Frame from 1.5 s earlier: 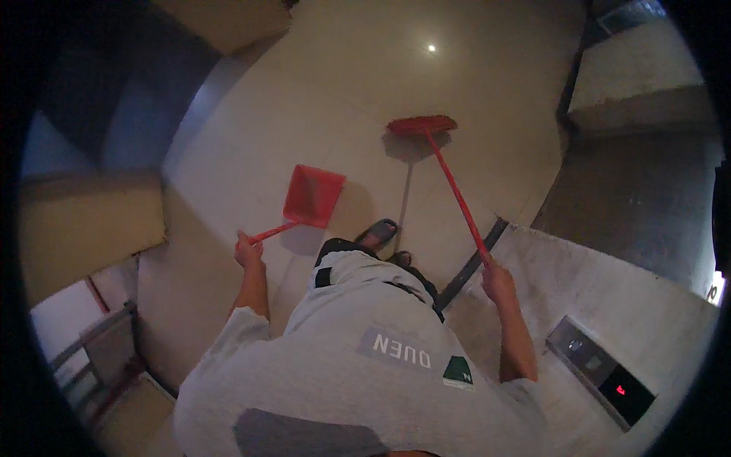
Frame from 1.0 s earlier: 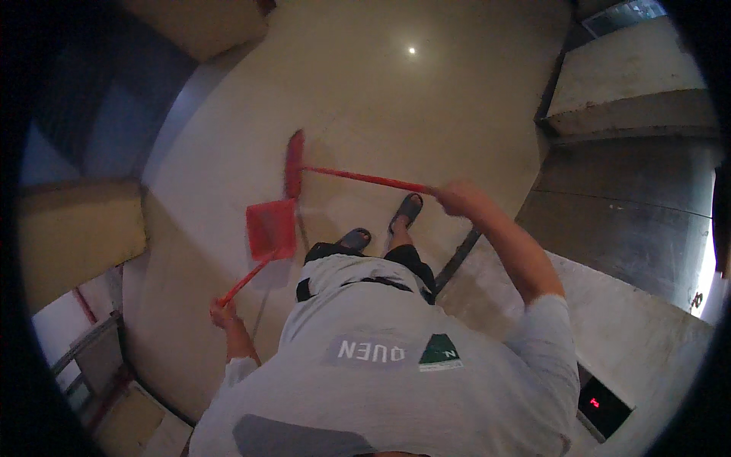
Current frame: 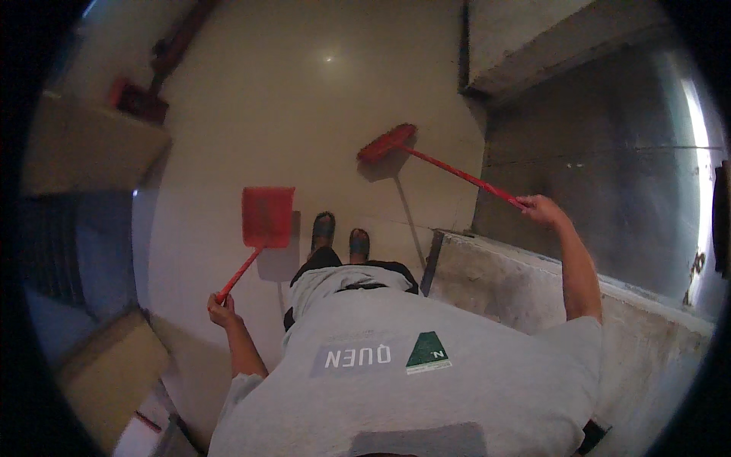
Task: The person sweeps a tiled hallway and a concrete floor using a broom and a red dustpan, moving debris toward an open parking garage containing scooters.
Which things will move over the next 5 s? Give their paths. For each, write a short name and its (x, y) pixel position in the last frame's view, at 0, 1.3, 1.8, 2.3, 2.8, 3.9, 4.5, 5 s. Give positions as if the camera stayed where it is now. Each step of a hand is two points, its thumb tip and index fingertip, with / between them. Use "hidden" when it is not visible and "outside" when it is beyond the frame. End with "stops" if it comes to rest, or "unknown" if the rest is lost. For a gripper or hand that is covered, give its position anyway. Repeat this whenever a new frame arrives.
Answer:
red long-handled broom: (434, 162) (413, 249) (431, 259) (444, 260) (413, 257) (363, 208) (416, 256) (391, 264)
red long-handled dustpan: (266, 222) (269, 246) (282, 238) (272, 243) (269, 243) (262, 236) (278, 233) (303, 232)
left hand: (210, 294)/(214, 294) (194, 292)/(196, 293) (202, 286)/(202, 287) (202, 280)/(204, 282) (206, 282)/(207, 282) (199, 276)/(200, 276) (226, 255)/(226, 255) (267, 231)/(264, 231)
right hand: (524, 212)/(517, 199) (435, 337)/(432, 325) (433, 323)/(433, 312) (448, 334)/(448, 324) (445, 340)/(440, 327) (418, 290)/(417, 271) (457, 349)/(458, 333) (407, 351)/(409, 329)

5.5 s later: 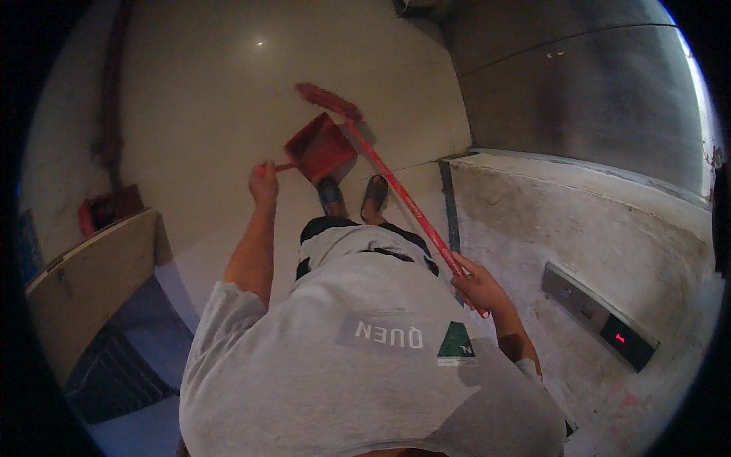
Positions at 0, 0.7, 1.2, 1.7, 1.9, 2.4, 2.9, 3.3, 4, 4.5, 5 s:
red long-handled broom: (382, 167) (410, 189) (380, 129) (373, 168) (351, 100) (420, 164) (389, 63) outside (338, 74) (231, 22) (269, 95)
red long-handled dustpan: (318, 152) (278, 151) (274, 157) (271, 162) (273, 161) (269, 168) (255, 160) (242, 143) (221, 131) (178, 159) (180, 183)
left hand: (270, 161)/(268, 163) (218, 210)/(220, 211) (205, 223)/(209, 226) (215, 222)/(218, 226) (219, 221)/(221, 224) (230, 234)/(232, 236) (220, 234)/(223, 236) (205, 237)/(209, 239) (184, 210)/(188, 213) (166, 243)/(168, 245) (171, 255)/(172, 256)
right hand: (457, 284)/(453, 254) (464, 298)/(463, 276) (443, 239)/(442, 216) (441, 266)/(440, 247) (410, 182)/(407, 161) (477, 269)/(477, 255) (457, 136)/(454, 119) (399, 21)/(399, 21) (443, 144)/(438, 135) (314, 41)/(311, 31) (394, 128)/(372, 110)

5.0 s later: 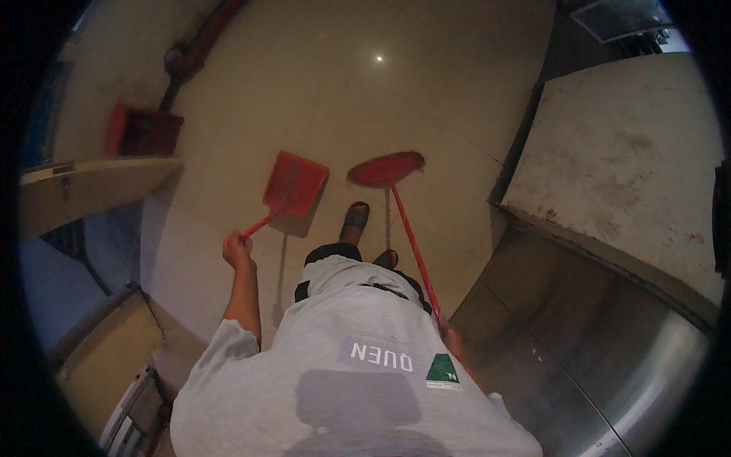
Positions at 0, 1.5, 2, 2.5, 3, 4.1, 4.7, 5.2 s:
red long-handled broom: (405, 221) (527, 163) (547, 103) (478, 191) (497, 91) (293, 278) (452, 103) (321, 143)
red long-handled dustpan: (292, 189) (372, 160) (382, 149) (371, 159) (349, 189) (354, 314) (346, 294) (309, 284)
left hand: (237, 232)/(237, 233) (282, 215)/(282, 216) (285, 214)/(285, 214) (294, 211)/(295, 212) (301, 255)/(301, 257) (387, 381)/(387, 379) (368, 370)/(369, 368) (341, 352)/(343, 351)
right hand: (440, 327)/(441, 311) (536, 242)/(535, 234) (547, 158)/(546, 156) (513, 302)/(511, 294) (528, 156)/(525, 155) (348, 224)/(330, 230) (577, 95)/(571, 87) (461, 78)/(462, 72)

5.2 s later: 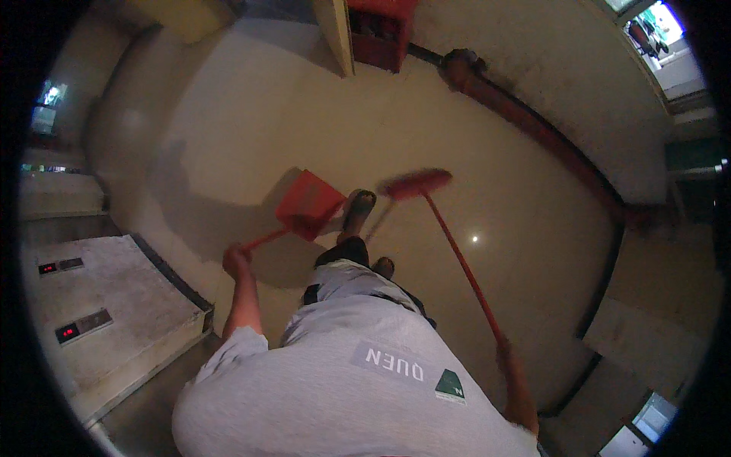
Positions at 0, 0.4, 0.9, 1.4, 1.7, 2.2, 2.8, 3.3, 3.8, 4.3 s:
red long-handled broom: (444, 226) (312, 100) (348, 97) (390, 127) (361, 101) (395, 97) (418, 117) (431, 78) (454, 157) (478, 217)
red long-handled dustpan: (307, 208) (295, 194) (286, 164) (302, 155) (308, 154) (295, 168) (301, 161) (311, 162) (313, 154) (335, 143)
left hand: (235, 243)/(236, 245) (238, 234)/(237, 235) (225, 208)/(226, 209) (239, 195)/(237, 195) (233, 197)/(234, 197) (237, 200)/(236, 198) (234, 194)/(236, 195) (239, 189)/(236, 185) (241, 173)/(242, 174) (263, 150)/(262, 151)
right hand: (499, 344)/(501, 342) (394, 156)/(387, 143) (422, 162)/(418, 150) (488, 213)/(483, 198) (455, 147)/(446, 135) (486, 162)/(480, 150) (481, 202)/(480, 193) (503, 149)/(500, 138) (485, 271)/(489, 264) (490, 345)/(492, 342)

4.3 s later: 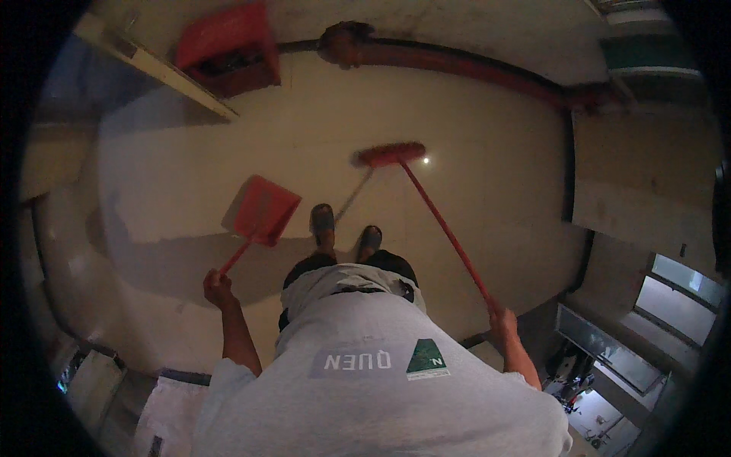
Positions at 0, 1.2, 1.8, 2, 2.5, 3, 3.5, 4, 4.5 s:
red long-handled broom: (427, 200) (473, 285) (264, 205) (228, 219) (372, 260) (500, 308) (469, 287) (486, 314) (448, 212)
red long-handled dustpan: (264, 215) (315, 260) (276, 322) (276, 338) (289, 341) (332, 288) (379, 262) (346, 261) (331, 250)
left hand: (215, 271)/(214, 271) (257, 321)/(259, 322) (272, 381)/(270, 377) (277, 397)/(275, 394) (268, 392)/(270, 392) (274, 346)/(273, 342) (290, 310)/(288, 306) (285, 300)/(280, 295) (279, 293)/(274, 289)
right hand: (490, 306)/(491, 300) (511, 362)/(512, 356) (383, 234)/(379, 219) (314, 228)/(305, 214) (475, 299)/(467, 287) (529, 366)/(531, 360) (500, 353)/(501, 343) (516, 376)/(517, 370) (498, 292)/(498, 279)

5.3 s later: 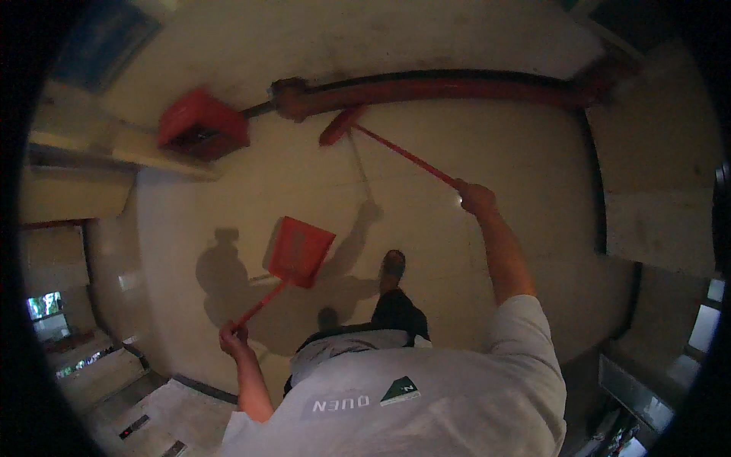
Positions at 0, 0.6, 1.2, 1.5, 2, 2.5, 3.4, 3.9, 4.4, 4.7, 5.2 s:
red long-handled broom: (380, 139) (465, 255) (430, 287) (384, 257) (426, 350) (450, 273) (479, 184) (527, 234) (573, 194) (578, 172) (550, 146)
red long-handled dustpan: (298, 256) (302, 232) (312, 243) (300, 241) (312, 227) (339, 222) (341, 232) (384, 192) (398, 177) (396, 178) (390, 194)
left hand: (226, 321)/(227, 318) (224, 277)/(226, 274) (233, 263)/(233, 262) (227, 252)/(227, 250) (243, 214)/(245, 213) (249, 215)/(249, 216) (263, 248)/(263, 250) (311, 198)/(313, 198) (318, 204)/(316, 198) (324, 217)/(317, 213) (322, 221)/(318, 220)
right hand: (463, 199)/(455, 181) (489, 364)/(495, 354) (457, 392)/(465, 381) (425, 348)/(428, 334) (399, 436)/(407, 431) (436, 376)/(445, 368) (515, 268)/(515, 257) (539, 326)/(543, 321) (561, 225)/(557, 227) (554, 172)/(556, 175) (527, 179)/(528, 179)

